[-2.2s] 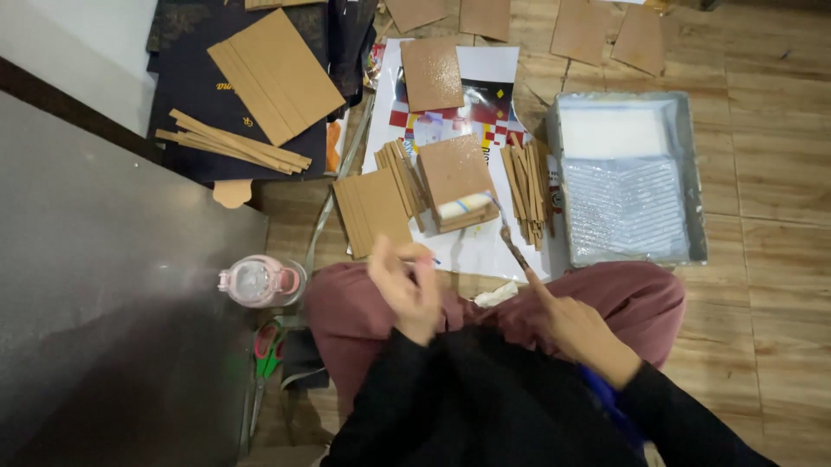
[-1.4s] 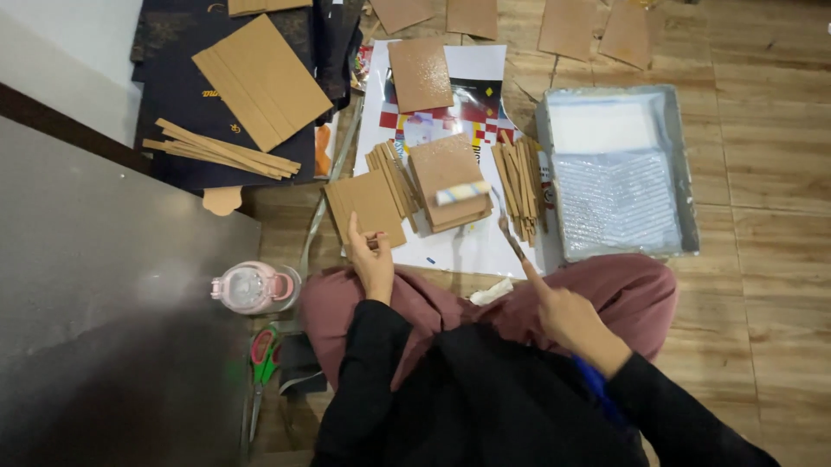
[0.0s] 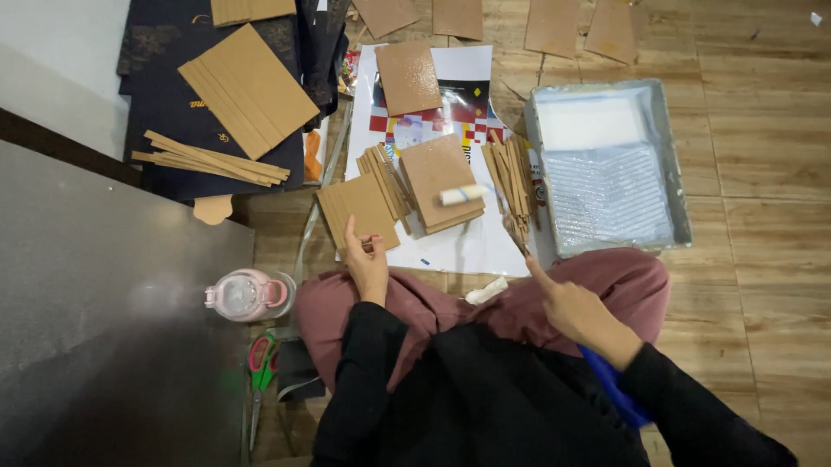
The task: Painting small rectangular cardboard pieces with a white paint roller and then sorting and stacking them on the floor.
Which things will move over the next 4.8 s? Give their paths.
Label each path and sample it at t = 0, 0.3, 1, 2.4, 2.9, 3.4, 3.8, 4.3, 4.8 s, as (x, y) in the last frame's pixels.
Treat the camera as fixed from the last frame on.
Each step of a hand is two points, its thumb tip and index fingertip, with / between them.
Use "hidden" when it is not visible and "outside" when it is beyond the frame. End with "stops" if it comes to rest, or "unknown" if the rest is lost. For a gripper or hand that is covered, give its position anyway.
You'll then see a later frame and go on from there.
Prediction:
paint roller with blue handle: (522, 246) (533, 267) (464, 193) (649, 225) (648, 238) stops
glossy coated cardboard piece: (438, 175) (438, 175) (438, 175) (438, 175) (441, 177) (443, 175) (444, 181) (465, 134) (476, 66)
left hand: (374, 240)/(350, 218) (375, 239)/(350, 217) (372, 239)/(348, 218) (395, 245)/(389, 228) (430, 230)/(415, 212) (432, 229)/(419, 215) (428, 242)/(417, 231) (438, 221)/(424, 202) (423, 246)/(411, 228)
right hand: (554, 300)/(532, 260) (570, 322)/(545, 280) (488, 237)/(471, 212) (667, 242)/(672, 216) (494, 200)/(492, 195) (486, 199)/(482, 197) (488, 215)/(486, 206) (509, 169)/(506, 174) (526, 125)/(528, 121)

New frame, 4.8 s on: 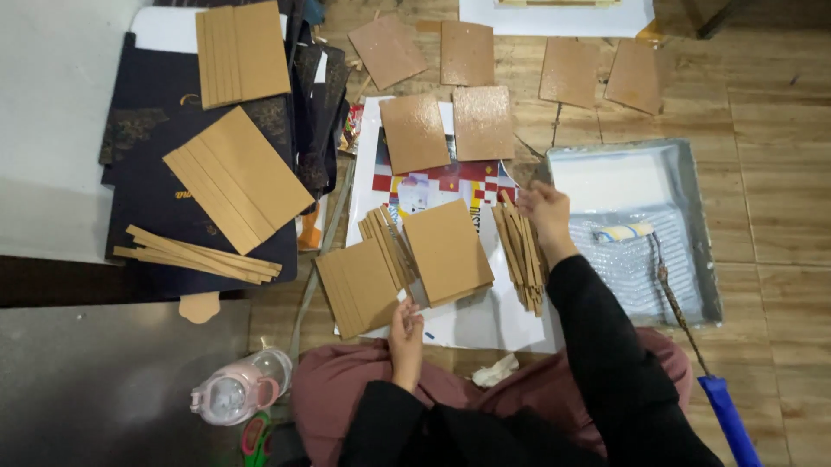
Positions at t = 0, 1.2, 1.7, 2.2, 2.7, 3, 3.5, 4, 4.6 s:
stack of cardboard rectangles: (448, 252) (449, 273) (462, 288) (465, 309) (464, 307) (460, 287) (435, 270) outside outside
left hand: (422, 320)/(410, 299) (430, 322)/(416, 310) (459, 321)/(426, 286) (455, 326)/(433, 293) (454, 329)/(435, 296) (451, 317)/(417, 282) (438, 312)/(405, 286) unknown
right hand: (533, 191)/(536, 184) (469, 314)/(478, 297) (479, 326)/(483, 286) (477, 318)/(480, 285) (478, 319)/(480, 296) (474, 314)/(482, 292) (462, 286)/(477, 258) (262, 428)/(233, 398) outside

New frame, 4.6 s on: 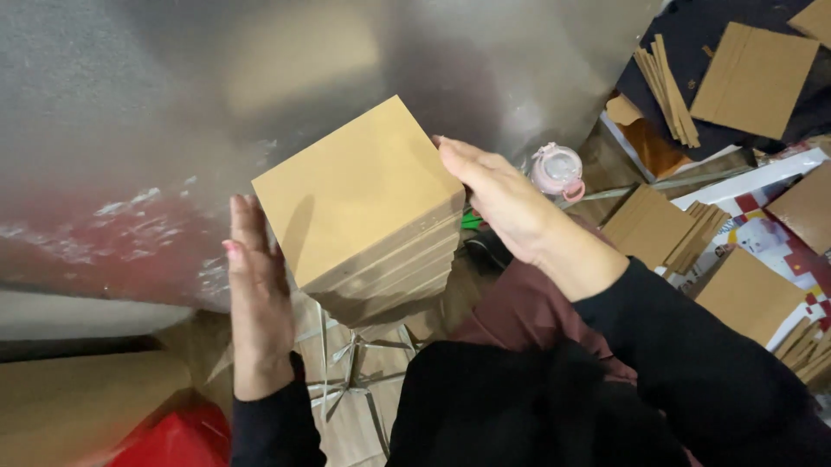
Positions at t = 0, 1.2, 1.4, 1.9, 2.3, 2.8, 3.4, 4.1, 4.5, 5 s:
bundle of cardboard rectangles: (357, 192) (366, 234) (364, 233) (361, 196) (363, 193) (363, 192) (366, 191) (365, 209) (475, 239) (655, 285)
plain cardboard sheet: hidden hidden hidden hidden hidden hidden hidden hidden (366, 178) (525, 275)
left hand: (222, 242)/(231, 193) (308, 270)/(282, 215) (306, 270)/(289, 219) (305, 234)/(263, 198) (306, 236)/(263, 195) (307, 240)/(269, 193) (313, 244)/(275, 194) (299, 269)/(272, 197) (390, 345)/(363, 185) (619, 291)/(610, 263)
right hand: (443, 143)/(423, 133) (474, 244)/(462, 197) (472, 240)/(458, 196) (451, 168)/(439, 142) (497, 191)/(474, 166) (513, 190)/(474, 169) (517, 199)/(480, 178) (466, 220)/(454, 230) (612, 294)/(581, 252) (675, 368)/(671, 344)

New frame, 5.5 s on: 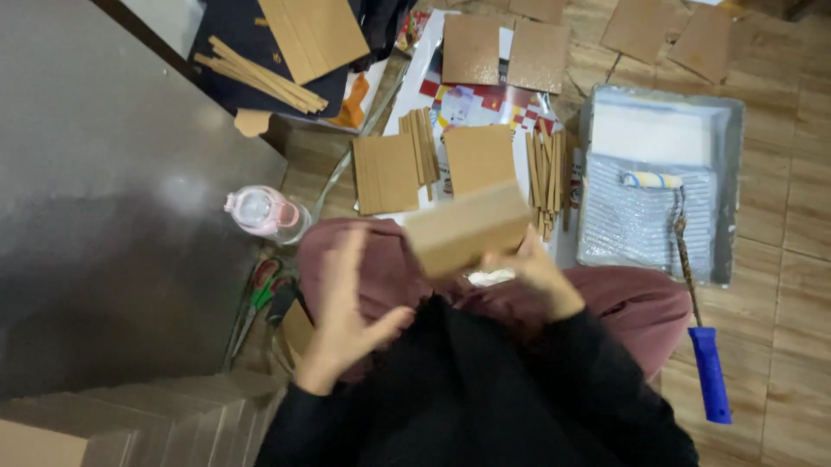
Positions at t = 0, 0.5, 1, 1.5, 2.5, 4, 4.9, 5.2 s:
bundle of cardboard rectangles: (467, 230) (482, 182) (482, 161) (523, 111) (523, 111) (523, 111) (523, 111) (503, 146)
plain cardboard sheet: (297, 332) (298, 346) (280, 348) (469, 200) (506, 167) (517, 131) (517, 131) (498, 150)
left hand: (413, 320)/(373, 235) (335, 364)/(285, 329) (275, 386)/(267, 355) (435, 177)/(438, 169) (460, 157)/(456, 159) (511, 167)/(525, 157) (498, 170)/(489, 169) (468, 169)/(444, 163)
right hand: (484, 265)/(489, 229) (499, 206)/(509, 196) (501, 176)/(517, 155) (556, 174)/(530, 163) (541, 182)/(545, 178) (546, 181)/(547, 182) (578, 164)/(578, 162) (515, 177)/(532, 161)

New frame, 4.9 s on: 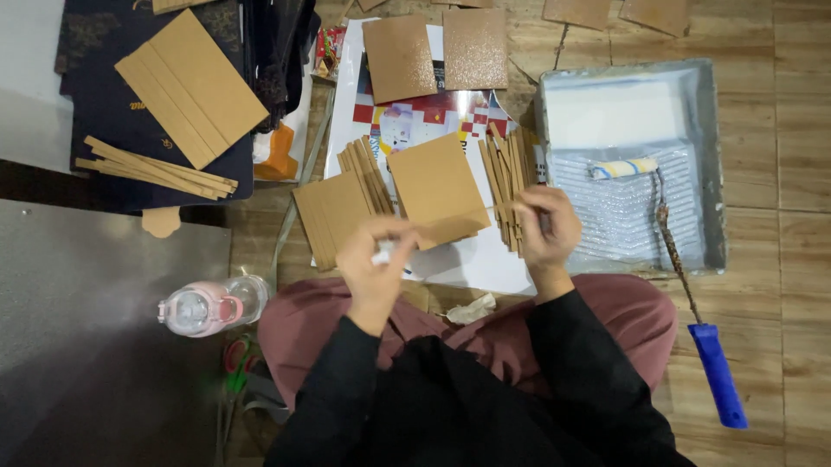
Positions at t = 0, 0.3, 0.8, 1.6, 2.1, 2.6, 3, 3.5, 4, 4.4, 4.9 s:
stack of cardboard rectangles: (436, 202) (436, 202) (441, 219) (418, 184) (436, 212) (437, 210) (440, 217) (438, 213) (437, 216) (448, 208) (453, 210)
bundle of cardboard rectangles: (438, 195) (437, 181) (436, 189) (425, 231) (449, 246) (450, 243) (452, 251) (447, 246) (447, 249) (454, 243) (457, 250)
plain cardboard sheet: (439, 188) (437, 178) (436, 186) (423, 241) hidden hidden hidden hidden hidden hidden hidden
left hand: (426, 233)/(415, 235) (410, 203)/(385, 195) (430, 203)/(402, 206) (436, 245)/(397, 232) (445, 271)/(400, 204) (439, 272)/(405, 205) (443, 275)/(396, 199) (439, 275)/(406, 212) (446, 285)/(392, 197) (448, 269)/(443, 182) (455, 264)/(445, 180)
right hand: (521, 197)/(522, 193) (463, 203)/(479, 178) (462, 186)/(475, 201) (456, 266)/(466, 200) (463, 269)/(482, 184) (457, 269)/(478, 194) (460, 270)/(476, 196) (455, 269)/(472, 198) (447, 273)/(466, 191) (464, 277)/(482, 194) (482, 259)/(483, 223)

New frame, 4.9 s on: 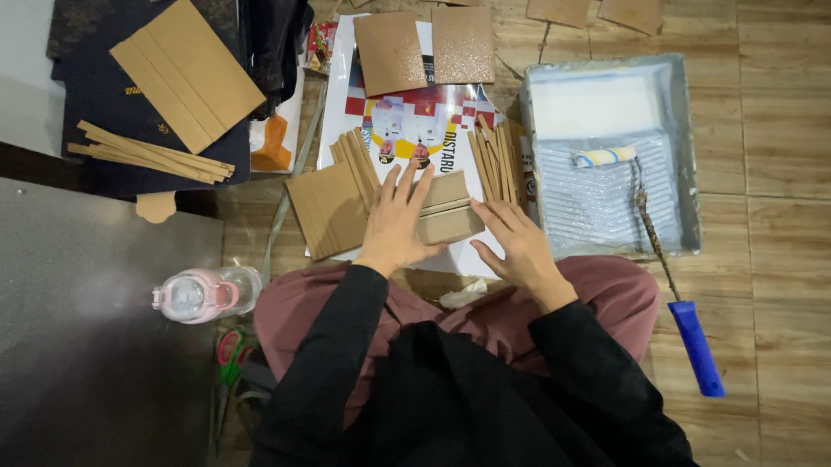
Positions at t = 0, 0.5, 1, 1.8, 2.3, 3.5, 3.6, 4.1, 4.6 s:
right hand: (471, 240)/(471, 204) (479, 210)/(474, 207) (478, 203)/(475, 203) (478, 208)/(479, 205) (480, 202)/(480, 200) (478, 202)/(483, 201) stops

